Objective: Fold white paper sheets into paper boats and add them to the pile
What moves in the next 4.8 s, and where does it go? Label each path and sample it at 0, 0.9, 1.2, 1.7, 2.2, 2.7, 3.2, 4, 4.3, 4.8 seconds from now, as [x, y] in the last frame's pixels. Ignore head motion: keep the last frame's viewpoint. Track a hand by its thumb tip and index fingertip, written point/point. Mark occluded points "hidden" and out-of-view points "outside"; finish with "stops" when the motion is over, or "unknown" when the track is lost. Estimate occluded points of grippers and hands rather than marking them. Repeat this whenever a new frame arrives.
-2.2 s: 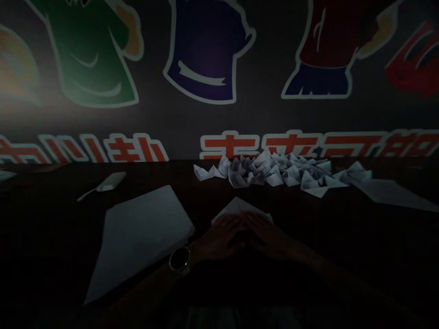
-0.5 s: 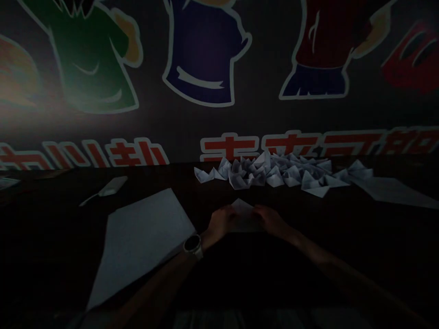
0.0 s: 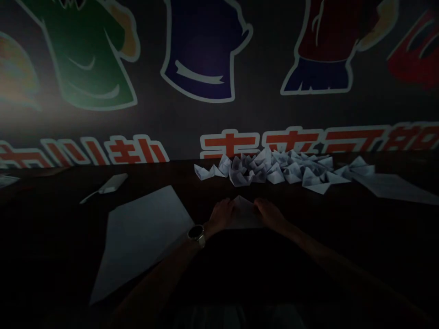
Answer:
folded white paper triangle: [243, 213] [244, 214] [242, 217] [239, 217] [241, 216] [243, 216] [245, 212] [246, 197] [243, 204] [243, 204]
left hand: [237, 209]/[235, 206] [243, 240]/[245, 215] [220, 246]/[223, 220] [221, 249]/[224, 220] [222, 238]/[225, 221] [234, 217]/[228, 208] [234, 215]/[231, 208] [229, 193]/[215, 180] [250, 230]/[250, 210] [239, 219]/[242, 220]
right hand: [255, 209]/[254, 209] [264, 209]/[264, 209] [267, 209]/[265, 208] [248, 218]/[241, 204] [259, 235]/[258, 210] [255, 212]/[261, 207] [260, 197]/[260, 200] [262, 201]/[257, 197] [259, 213]/[249, 212] [254, 217]/[250, 216]

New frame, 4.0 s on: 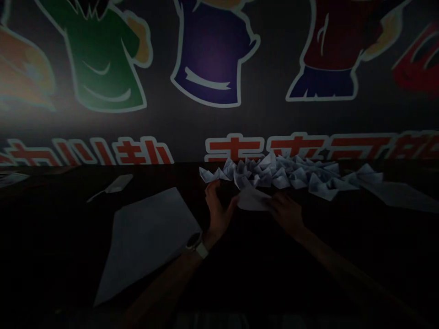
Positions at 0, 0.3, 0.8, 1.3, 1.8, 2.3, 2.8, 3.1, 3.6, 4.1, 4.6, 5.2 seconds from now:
folded white paper triangle: [252, 200] [249, 207] [249, 207] [250, 208] [249, 208] [249, 208] [248, 205] [247, 206] stops
left hand: [236, 195]/[222, 182] [257, 234]/[257, 214] [245, 223]/[248, 225] [241, 214]/[238, 216] [238, 215]/[238, 217] [240, 215]/[238, 217] [255, 223]/[260, 216] [265, 238]/[257, 215] [264, 239]/[257, 215] [265, 239]/[258, 216] [263, 243]/[260, 218] [237, 246]/[234, 221]
right hand: [269, 205]/[263, 201] [265, 217]/[255, 217] [261, 222]/[256, 220] [263, 212]/[265, 214] [265, 212]/[265, 213] [263, 211]/[265, 213] [264, 212]/[265, 212] [262, 212]/[264, 213] [262, 210]/[265, 213] [279, 207]/[273, 202] [260, 234]/[254, 213] [260, 235]/[255, 212]

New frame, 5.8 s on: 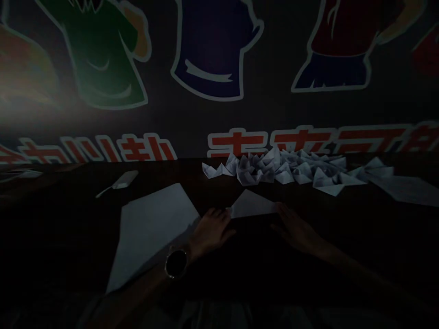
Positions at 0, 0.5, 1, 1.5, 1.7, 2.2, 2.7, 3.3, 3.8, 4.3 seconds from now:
left hand: [235, 232]/[232, 218] [242, 215]/[239, 216] [239, 205]/[237, 207] [237, 203]/[236, 205] [237, 203]/[237, 204] [237, 203]/[236, 201] [259, 221]/[262, 208] [261, 224]/[262, 207] [257, 224]/[259, 207] [231, 228]/[231, 208]
right hand: [274, 228]/[275, 207] [263, 214]/[268, 206] [263, 204]/[263, 207] [269, 202]/[268, 203] [268, 201]/[269, 203] [268, 201]/[268, 203] [269, 200]/[272, 202] [282, 195]/[281, 193] [263, 223]/[259, 205] [266, 222]/[264, 203]

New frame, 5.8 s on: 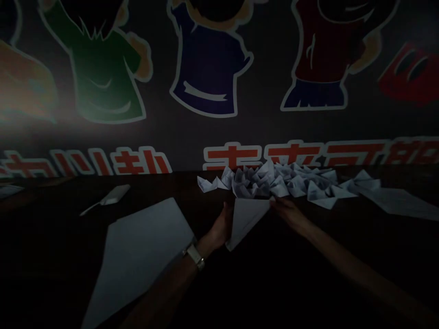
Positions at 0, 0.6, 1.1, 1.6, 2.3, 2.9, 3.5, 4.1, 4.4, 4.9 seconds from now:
folded white paper triangle: [246, 216] [249, 254] [256, 264] [257, 265] [250, 257] [247, 256] [247, 254] [246, 258] stops
left hand: [232, 206]/[246, 208] [250, 223]/[253, 225] [245, 217]/[249, 224] [245, 217]/[244, 227] [239, 211]/[238, 221] [237, 211]/[237, 221] [234, 208]/[239, 212] [241, 212]/[245, 214] [242, 213]/[245, 216] [247, 216]/[244, 219]
right hand: [272, 203]/[268, 202] [250, 212]/[246, 216] [246, 219]/[241, 215] [251, 229]/[239, 213] [249, 242]/[239, 211] [244, 248]/[238, 213] [244, 244]/[240, 208] [245, 231]/[240, 213] [247, 221]/[247, 213] [249, 215]/[245, 213]

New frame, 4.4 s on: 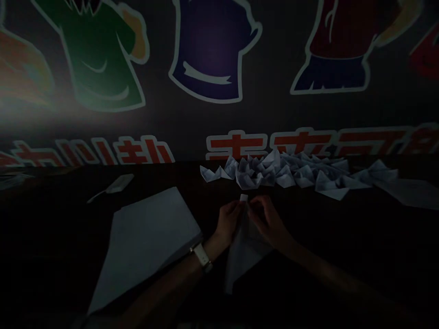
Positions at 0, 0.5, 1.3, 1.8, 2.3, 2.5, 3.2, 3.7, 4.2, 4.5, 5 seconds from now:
folded white paper triangle: [247, 247] [249, 248] [271, 265] [248, 217] [237, 183] [252, 187] [262, 191] [249, 204] [248, 223] [249, 228] [259, 240]
left hand: [246, 203]/[249, 207] [250, 206]/[248, 209] [250, 205]/[248, 213] [218, 188]/[217, 199] [209, 188]/[210, 196] [231, 196]/[228, 203] [246, 202]/[243, 209] [256, 213]/[258, 215] [242, 200]/[263, 216] [255, 207]/[260, 220] [251, 209]/[255, 219]
right hand: [251, 212]/[251, 204] [253, 205]/[249, 204] [252, 208]/[254, 216] [253, 205]/[247, 213] [273, 188]/[254, 193] [260, 199]/[255, 196] [271, 190]/[274, 196] [267, 193]/[263, 200] [262, 199]/[268, 218] [260, 202]/[248, 207] [259, 203]/[254, 202]

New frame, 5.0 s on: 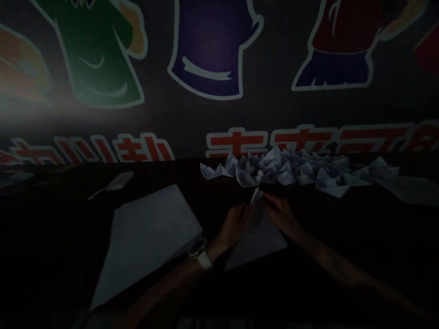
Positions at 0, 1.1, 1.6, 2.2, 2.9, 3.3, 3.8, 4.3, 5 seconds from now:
folded white paper triangle: [259, 237] [258, 253] [257, 250] [258, 251] [267, 260] [249, 220] [254, 217] [258, 226] [257, 212]
left hand: [252, 205]/[256, 216] [247, 200]/[248, 210] [248, 200]/[246, 208] [248, 204]/[246, 206] [248, 202]/[246, 208] [224, 186]/[221, 197] [245, 197]/[244, 186] [254, 205]/[249, 189] [252, 206]/[248, 189]
right hand: [259, 200]/[254, 199] [255, 215]/[247, 205] [256, 204]/[254, 199] [253, 206]/[249, 204] [252, 206]/[253, 212] [255, 205]/[251, 201] [256, 205]/[251, 203] [249, 217]/[250, 206] [257, 209]/[251, 200]

